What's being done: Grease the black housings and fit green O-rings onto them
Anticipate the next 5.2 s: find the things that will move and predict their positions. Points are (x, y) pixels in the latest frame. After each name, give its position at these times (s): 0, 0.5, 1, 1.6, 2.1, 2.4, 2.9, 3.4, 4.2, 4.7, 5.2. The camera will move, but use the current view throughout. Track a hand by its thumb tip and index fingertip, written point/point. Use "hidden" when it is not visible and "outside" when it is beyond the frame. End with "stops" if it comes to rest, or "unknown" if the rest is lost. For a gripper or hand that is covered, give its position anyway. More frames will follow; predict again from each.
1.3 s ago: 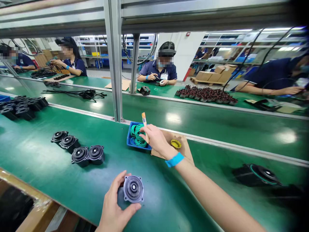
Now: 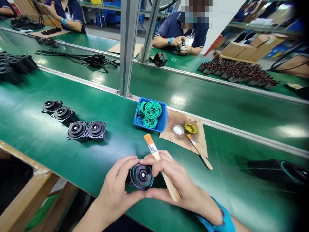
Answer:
wooden brush with orange bristles: (162, 167) (169, 194) (209, 189) (183, 176) (187, 173) (202, 184) (225, 196) (217, 199) outside outside (165, 176)
black housing: (141, 176) (142, 174) (142, 174) (141, 174) (141, 177) (144, 184) (149, 191) (153, 195) (152, 190) (145, 185) (146, 180)
green O-ring: (142, 176) (140, 174) (142, 172) (140, 172) (141, 175) (143, 182) (148, 190) (153, 194) (155, 184) (144, 181) (145, 175)
left hand: (150, 191)/(140, 163) (134, 180)/(137, 172) (150, 184)/(133, 158) (151, 183)/(135, 163) (153, 188)/(138, 164) (153, 196)/(144, 168) (156, 199)/(149, 178) (155, 198)/(154, 182) (156, 195)/(154, 175) (158, 208)/(143, 168) (150, 193)/(145, 166)
right hand: (148, 197)/(155, 180) (157, 193)/(156, 198) (194, 180)/(185, 174) (179, 167)/(172, 185) (177, 166)/(170, 178) (184, 176)/(181, 199) (209, 196)/(193, 204) (194, 195)/(184, 206) outside (242, 224)/(199, 203) (150, 216)/(160, 190)

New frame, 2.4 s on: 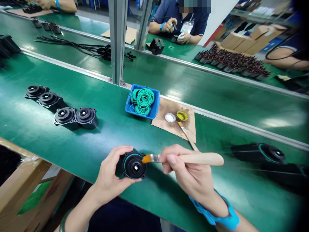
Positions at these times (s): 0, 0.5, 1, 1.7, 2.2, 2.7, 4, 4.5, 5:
wooden brush with orange bristles: (182, 159) (201, 165) (194, 169) (175, 216) (242, 197) (152, 157) (153, 157) (296, 134) (156, 91)
black housing: (133, 165) (137, 171) (141, 174) (141, 173) (134, 169) (137, 165) (140, 167) (269, 150) (274, 152)
black housing: (86, 118) (86, 118) (86, 118) (86, 118) (86, 118) (86, 118) (86, 118) (86, 118) (123, 146)
green O-ring: (134, 165) (138, 172) (142, 175) (144, 166) (135, 164) (136, 160) (134, 161) (185, 155) (258, 145)
left hand: (141, 175)/(133, 150) (143, 177)/(137, 159) (142, 176)/(142, 162) (143, 173)/(141, 156) (144, 185)/(133, 151) (139, 174)/(135, 149) (138, 171)/(135, 147) (88, 121)/(86, 101) (123, 155)/(124, 126)
right hand: (166, 152)/(164, 174) (186, 166)/(173, 175) (173, 166)/(165, 178) (159, 223)/(151, 207) (212, 186)/(177, 173) (137, 192)/(146, 168) (138, 180)/(149, 168) (238, 133)/(263, 140) (150, 98)/(151, 101)

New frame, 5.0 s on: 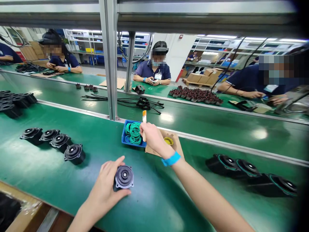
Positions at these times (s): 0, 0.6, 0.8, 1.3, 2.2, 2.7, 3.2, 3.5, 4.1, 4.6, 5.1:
wooden brush with orange bristles: (144, 126) (142, 154) (141, 157) (149, 184) (164, 169) (153, 175) (156, 169) (158, 173) (161, 174) (159, 180) (148, 209)
black housing: (124, 177) (128, 179) (127, 179) (126, 179) (128, 182) (127, 184) (128, 188) (131, 191) (131, 191) (131, 190) (129, 187)
green O-ring: hidden (130, 172) (126, 177) (127, 179) (129, 181) (128, 183) (130, 187) (133, 191) (135, 194) (135, 193) (133, 187)
left hand: (125, 187)/(124, 157) (131, 193)/(119, 164) (132, 193)/(122, 167) (128, 190)/(122, 186) (134, 192)/(123, 170) (136, 193)/(124, 173) (137, 197)/(127, 175) (139, 201)/(130, 178) (129, 191)/(130, 183) (125, 190)/(131, 184) (125, 190)/(127, 178)
right hand: (141, 131)/(142, 133) (131, 159)/(140, 160) (128, 167)/(138, 167) (134, 188)/(139, 191) (165, 157)/(150, 162) (141, 172)/(150, 178) (144, 168)/(150, 179) (145, 174)/(145, 182) (147, 172)/(152, 182) (146, 178)/(151, 188) (141, 209)/(143, 212)

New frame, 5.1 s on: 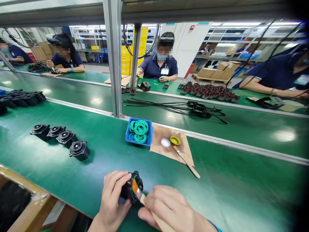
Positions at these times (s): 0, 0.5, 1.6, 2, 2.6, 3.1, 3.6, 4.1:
wooden brush with orange bristles: (151, 211) (141, 206) (153, 174) (266, 162) (147, 122) (157, 122) (144, 164) (150, 193)
black housing: (131, 186) (128, 183) (142, 184) (236, 167) (242, 169) stops
black housing: (79, 150) (79, 150) (79, 150) (79, 150) (127, 182) stops
green O-ring: (136, 186) (131, 182) (143, 184) (242, 165) (249, 167) stops
green O-ring: hidden hidden hidden hidden hidden (143, 129) (126, 179) (128, 184)
left hand: (128, 188)/(130, 177) (133, 187)/(126, 173) (136, 201)/(122, 164) (86, 153)/(73, 140) (128, 202)/(117, 166) (125, 192)/(117, 169) (128, 196)/(123, 175) (121, 191)/(123, 181)
right hand: (143, 210)/(145, 213) (140, 216)/(147, 223) (146, 194)/(150, 185) (238, 170)/(260, 167) (141, 128)/(142, 130) (145, 129)/(149, 132) (129, 177)/(139, 176) (140, 198)/(137, 200)

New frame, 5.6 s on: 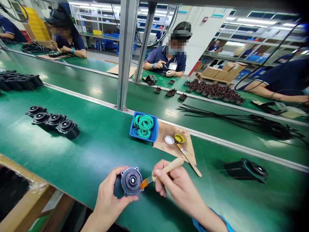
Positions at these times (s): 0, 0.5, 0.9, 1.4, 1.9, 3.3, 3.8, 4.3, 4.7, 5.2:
wooden brush with orange bristles: (162, 172) (161, 168) (171, 176) (161, 187) (142, 218) (232, 148) (268, 157) (211, 144) (151, 118) (150, 117)
black housing: (131, 181) (134, 190) (136, 193) (135, 191) (133, 187) (218, 158) (236, 164) (244, 170) (252, 175) (252, 175)
black housing: (68, 129) (68, 129) (68, 129) (68, 129) (68, 129) (68, 129) (68, 129) (67, 129) (100, 151) (126, 174)
green O-ring: (132, 180) (135, 188) (139, 191) (139, 190) (138, 183) hidden hidden hidden (261, 173) (261, 173)
left hand: (137, 193)/(128, 170) (141, 201)/(132, 175) (136, 194)/(134, 182) (131, 192)/(133, 181) (136, 191)/(131, 177) (133, 193)/(130, 163) (122, 187)/(122, 166) (70, 128)/(60, 119) (102, 154)/(95, 138) (125, 182)/(117, 159)
right hand: (153, 167)/(154, 184) (150, 167)/(152, 185) (156, 172)/(157, 190) (144, 187)/(146, 198) outside/(141, 229) (204, 153)/(217, 155) (235, 157)/(248, 164) (192, 142)/(192, 142) (145, 121)/(146, 122) (142, 119)/(144, 118)

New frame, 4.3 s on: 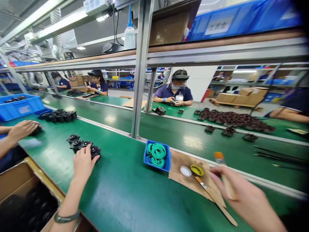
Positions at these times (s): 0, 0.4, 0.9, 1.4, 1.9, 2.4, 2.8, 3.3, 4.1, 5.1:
wooden brush with orange bristles: (225, 177) (163, 147) (163, 146) (164, 170) (158, 195) (167, 224) outside (180, 197) (172, 198) (171, 196)
black housing: (292, 223) outside stops
black housing: (94, 152) (120, 174) (143, 203) (145, 203) (144, 200) (145, 200) (145, 201) (144, 202) (143, 203) (148, 214)
green O-ring: hidden hidden hidden (151, 186) (144, 201) (145, 204) (145, 202) (145, 203) (145, 205) (149, 217)
left hand: (96, 152)/(90, 144) (120, 179)/(115, 163) (142, 215)/(134, 187) (142, 216)/(134, 189) (148, 219)/(140, 192) (141, 208)/(142, 207) (138, 212)/(147, 218) (146, 215)/(135, 186) (150, 219)/(142, 194) (152, 229)/(146, 201)
right hand: (206, 173)/(207, 174) (158, 149)/(159, 151) (155, 148)/(158, 147) (154, 172)/(159, 176) (147, 220)/(153, 205) (155, 220)/(154, 226) (158, 231)/outside (182, 192)/(168, 206) (167, 185)/(167, 208) (165, 189)/(162, 210)

